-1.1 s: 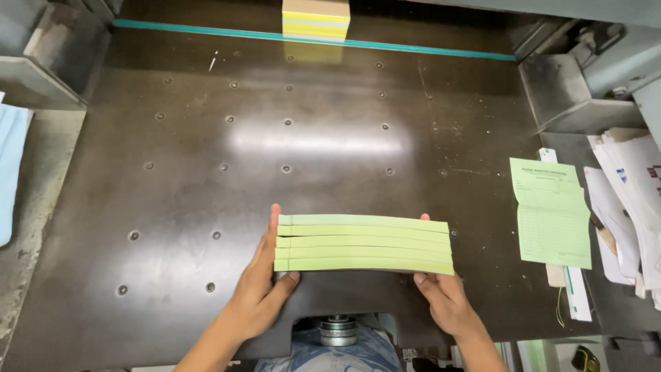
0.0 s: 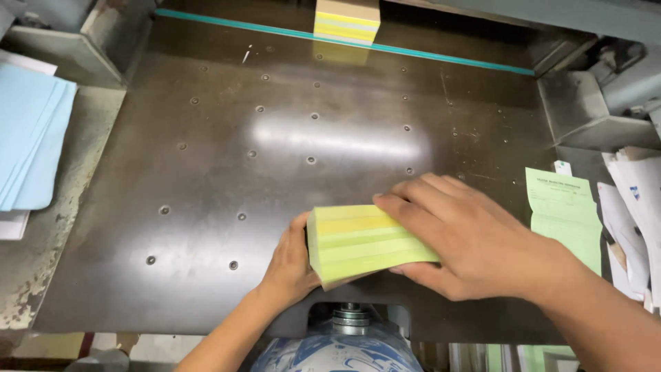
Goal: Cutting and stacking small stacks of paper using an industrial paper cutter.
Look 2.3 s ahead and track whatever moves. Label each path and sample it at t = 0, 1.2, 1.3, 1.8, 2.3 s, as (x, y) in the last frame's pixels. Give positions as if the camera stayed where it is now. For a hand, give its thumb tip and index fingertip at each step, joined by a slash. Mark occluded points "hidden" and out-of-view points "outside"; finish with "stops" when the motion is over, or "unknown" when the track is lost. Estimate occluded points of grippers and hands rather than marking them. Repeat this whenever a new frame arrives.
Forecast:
stack of green paper pads with brown backing: (370, 244) (384, 246) (377, 245) (400, 242) (434, 171)
left hand: (343, 272)/(316, 214) (320, 264)/(340, 205) (310, 262)/(326, 192) (334, 222)/(341, 186) (382, 93)/(370, 84)
right hand: (402, 269)/(388, 197) (419, 274)/(427, 239) (421, 277)/(428, 240) (448, 288)/(454, 250) (459, 211)/(449, 213)

